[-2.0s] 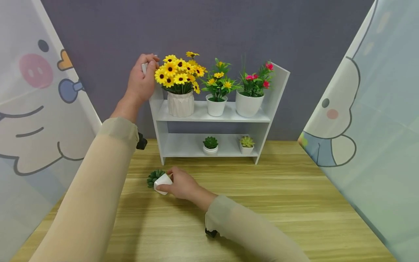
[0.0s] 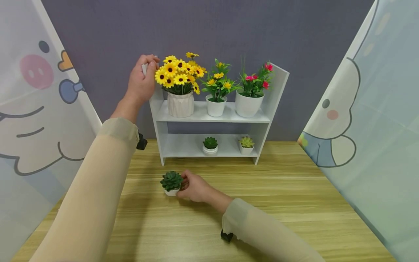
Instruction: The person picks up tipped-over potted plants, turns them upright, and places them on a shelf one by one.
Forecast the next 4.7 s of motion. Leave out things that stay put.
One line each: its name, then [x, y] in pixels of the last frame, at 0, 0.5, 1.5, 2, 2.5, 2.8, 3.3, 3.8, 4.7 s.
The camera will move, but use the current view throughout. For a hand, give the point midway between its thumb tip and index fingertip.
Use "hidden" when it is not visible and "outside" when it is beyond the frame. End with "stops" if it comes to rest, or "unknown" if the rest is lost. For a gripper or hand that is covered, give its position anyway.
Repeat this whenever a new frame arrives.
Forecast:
dark green succulent in white angular pot: [172, 183] [172, 183] [171, 178] [176, 159] [180, 151] [179, 150] [180, 146] stops
right hand: [175, 191] [175, 191] [173, 183] [178, 162] [181, 154] [181, 152] [183, 148] stops

